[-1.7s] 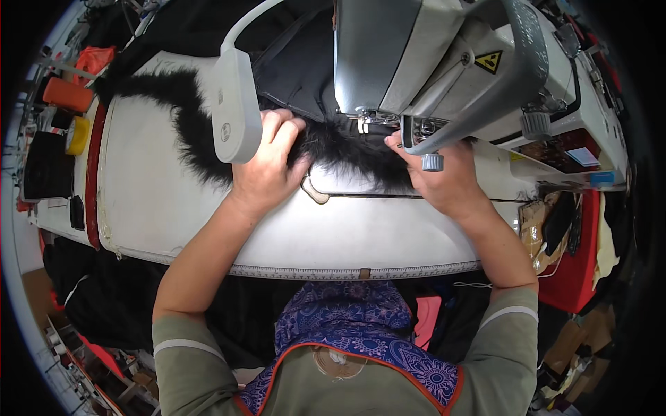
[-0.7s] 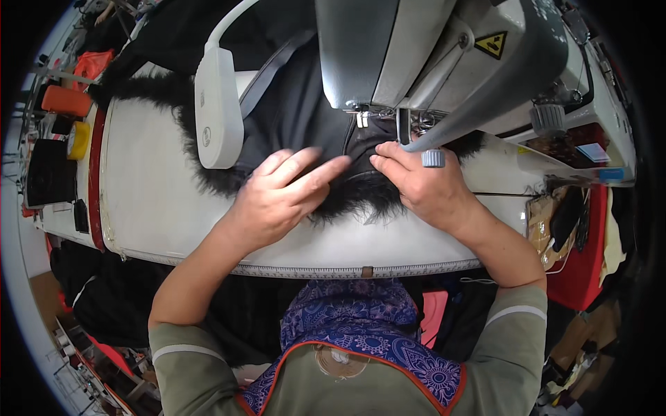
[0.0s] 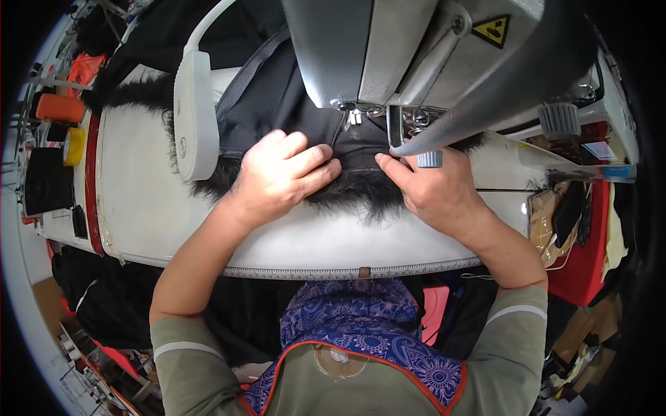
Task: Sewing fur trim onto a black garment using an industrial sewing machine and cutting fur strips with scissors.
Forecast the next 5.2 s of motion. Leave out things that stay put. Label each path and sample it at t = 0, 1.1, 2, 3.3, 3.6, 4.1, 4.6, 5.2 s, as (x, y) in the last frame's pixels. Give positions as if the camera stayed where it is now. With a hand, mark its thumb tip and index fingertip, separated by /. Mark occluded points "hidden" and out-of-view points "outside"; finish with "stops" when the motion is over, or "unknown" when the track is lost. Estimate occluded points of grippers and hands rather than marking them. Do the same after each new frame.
black garment: (281, 109) (291, 113) (284, 101) (287, 86) (288, 87) (282, 93) stops
black fur trim strip: (338, 192) (342, 198) (336, 181) (332, 181) (338, 177) (338, 181) (340, 178) (342, 175)
left hand: (316, 179)/(334, 164) (311, 194)/(331, 172) (310, 170)/(324, 148) (310, 183)/(327, 144) (315, 186)/(331, 148) (321, 189)/(343, 150) (321, 194)/(346, 146) (323, 184)/(334, 142)
right hand: (404, 172)/(385, 159) (401, 175)/(387, 160) (395, 170)/(385, 154) (380, 172)/(359, 148) (405, 164)/(377, 145) (398, 166)/(381, 146) (401, 162)/(382, 146) (399, 163)/(384, 156)

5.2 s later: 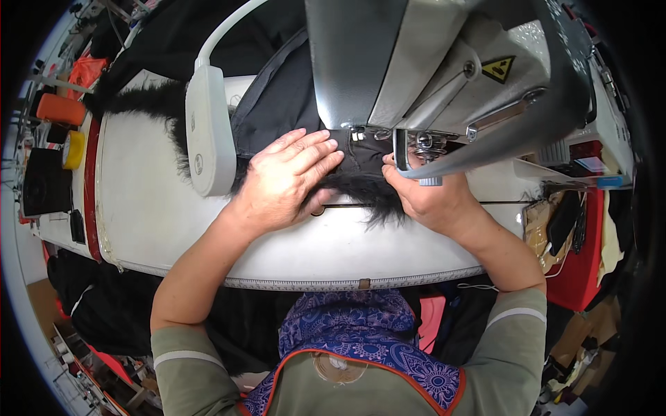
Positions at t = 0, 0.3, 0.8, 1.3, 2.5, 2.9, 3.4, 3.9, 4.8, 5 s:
black garment: (285, 104) (284, 104) (294, 103) (292, 106) (295, 88) (294, 86) (301, 106) (309, 115) (312, 102) (311, 111)
black fur trim strip: (343, 189) (343, 193) (343, 191) (340, 193) (349, 174) (348, 171) (331, 188) (317, 186) (329, 207) (331, 214)
left hand: (324, 197)/(335, 157) (323, 201)/(331, 169) (326, 203)/(342, 163) (317, 203)/(337, 160) (336, 185)/(353, 147) (334, 180)/(349, 145) (302, 179)/(315, 158) (275, 168)/(291, 150) (323, 179)/(327, 170) (315, 199)/(330, 181)
right hand: (399, 178)/(384, 171) (405, 177)/(387, 152) (399, 180)/(380, 164) (401, 181)/(375, 161) (416, 160)/(387, 146) (415, 153)/(388, 143) (411, 159)/(397, 152) (419, 167)/(423, 164) (383, 197)/(368, 179) (387, 199)/(373, 180)

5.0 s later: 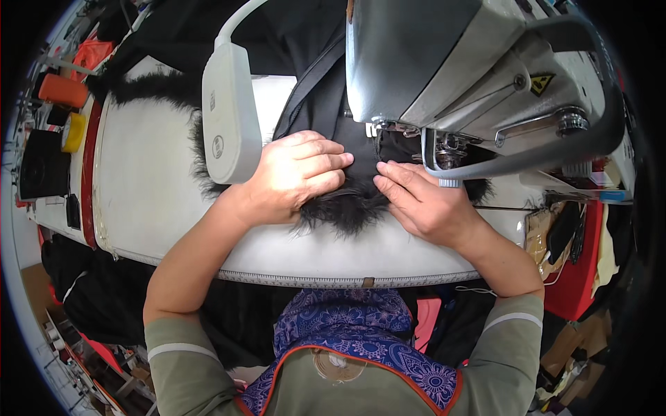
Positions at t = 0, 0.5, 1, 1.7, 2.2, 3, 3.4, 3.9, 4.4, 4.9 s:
black garment: (325, 104) (322, 104) (321, 94) (318, 79) (320, 80) (324, 100) (321, 106) (321, 105) (318, 108) (318, 87)
black fur trim strip: (338, 210) (340, 208) (340, 192) (345, 179) (346, 176) (343, 206) (345, 210) (345, 205) (336, 213) (344, 182)
left hand: (324, 193)/(340, 176) (310, 201)/(345, 168) (322, 189)/(349, 160) (325, 175)/(354, 143) (329, 171)/(355, 138) (321, 188)/(326, 179) (314, 186)/(334, 169) (316, 157)/(323, 147) (309, 193)/(332, 174) (327, 158)/(350, 145)
right hand: (395, 197)/(383, 178) (395, 201)/(374, 171) (402, 193)/(383, 162) (404, 180)/(387, 151) (404, 176)/(388, 147) (402, 200)/(391, 176) (387, 203)/(382, 185) (385, 200)/(386, 191) (384, 202)/(375, 181) (406, 189)/(396, 157)

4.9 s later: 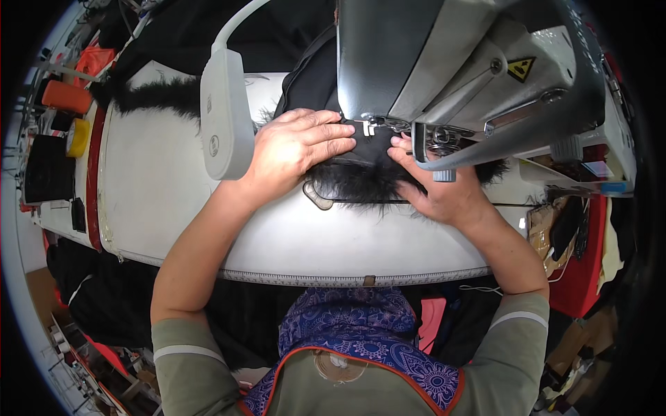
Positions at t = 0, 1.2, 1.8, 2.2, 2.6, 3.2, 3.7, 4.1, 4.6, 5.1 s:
black garment: (315, 88) (327, 99) (338, 103) (345, 119) (340, 119) (332, 110) (331, 107) (331, 108) (335, 109) (334, 104)
black fur trim strip: (343, 182) (342, 187) (343, 180) (353, 198) (352, 197) (340, 181) (343, 192) (340, 193) (343, 180) (339, 180)
left hand: (326, 158)/(348, 145) (317, 164)/(337, 149) (321, 154)/(343, 136) (331, 179)/(353, 160) (325, 166)/(351, 150) (318, 155)/(351, 138) (326, 180)/(346, 159) (323, 165)/(346, 147) (318, 158)/(344, 139) (315, 159)/(342, 138)
right hand: (406, 187)/(395, 155) (410, 168)/(412, 153) (414, 158)/(433, 144) (415, 164)/(409, 151) (405, 170)/(388, 150) (398, 162)/(382, 136) (396, 168)/(385, 146) (399, 171)/(394, 154) (398, 162)/(393, 146) (397, 159)/(392, 141)

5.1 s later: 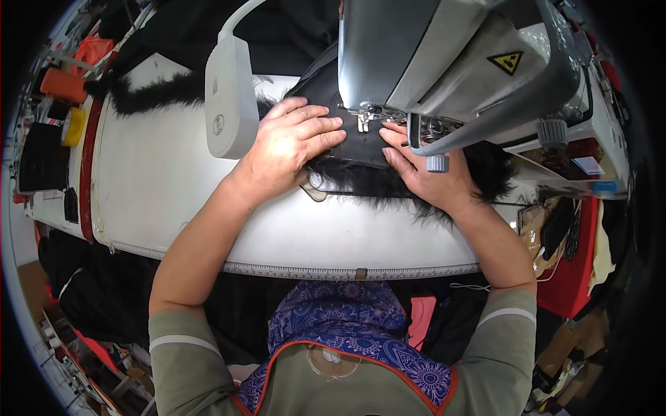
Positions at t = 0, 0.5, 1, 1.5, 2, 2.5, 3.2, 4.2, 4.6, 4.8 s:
black garment: (331, 99) (353, 132) (351, 136) (353, 129) (357, 134) (359, 138) (370, 150) stops
black fur trim strip: (333, 174) (334, 195) (328, 185) (330, 185) (329, 174) (331, 171) (335, 183) (339, 175) stops
left hand: (310, 152)/(338, 132) (324, 168)/(346, 153) (322, 166)/(346, 148) (326, 161)/(335, 151) (312, 154)/(345, 135) (311, 157)/(342, 135) (319, 163)/(348, 142) (317, 157)/(351, 135) stops
right hand: (391, 154)/(387, 137) (409, 155)/(411, 146) (396, 160)/(376, 146) (400, 158)/(379, 141) (402, 154)/(379, 135) (404, 149)/(382, 132) (403, 154)/(386, 142) (412, 159)/(380, 136) (411, 153)/(382, 129) (413, 151)/(382, 129)

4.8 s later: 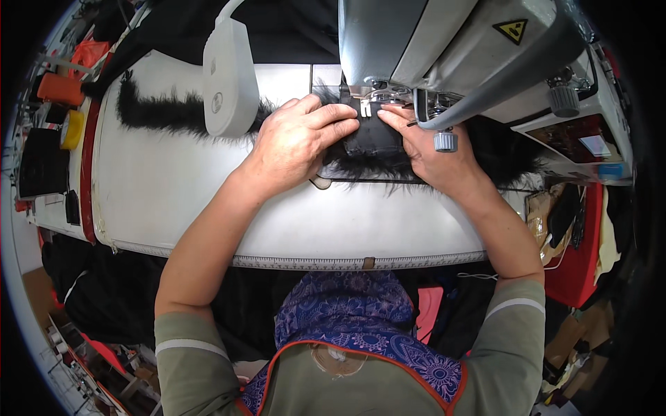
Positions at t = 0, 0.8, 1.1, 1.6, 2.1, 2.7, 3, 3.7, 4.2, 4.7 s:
black garment: (373, 133) (381, 128) (377, 126) (388, 127) stops
black fur trim strip: (341, 164) (326, 162) (323, 159) (355, 167) (350, 167) (351, 170) (348, 173) (315, 161) (300, 128) (301, 126)
large black-handled scissors: hidden hidden hidden hidden hidden hidden hidden (580, 221) (592, 269) (378, 246)
left hand: (321, 144)/(351, 123) (300, 131)/(308, 114) (300, 128)/(307, 114) (331, 166)/(345, 145) (330, 179)/(336, 174) (333, 180)/(341, 168) (330, 188)/(338, 184) (302, 128)/(305, 116) (281, 127)/(277, 113) (276, 128)/(273, 120)
right hand: (416, 138)/(385, 116) (595, 226)/(601, 219) (574, 221)/(576, 214) (591, 223)/(594, 218) (576, 226)/(581, 219) (570, 222)/(574, 214) (575, 220)/(579, 213) (573, 231)/(576, 229) (557, 290)/(561, 273) (390, 309)/(393, 296)

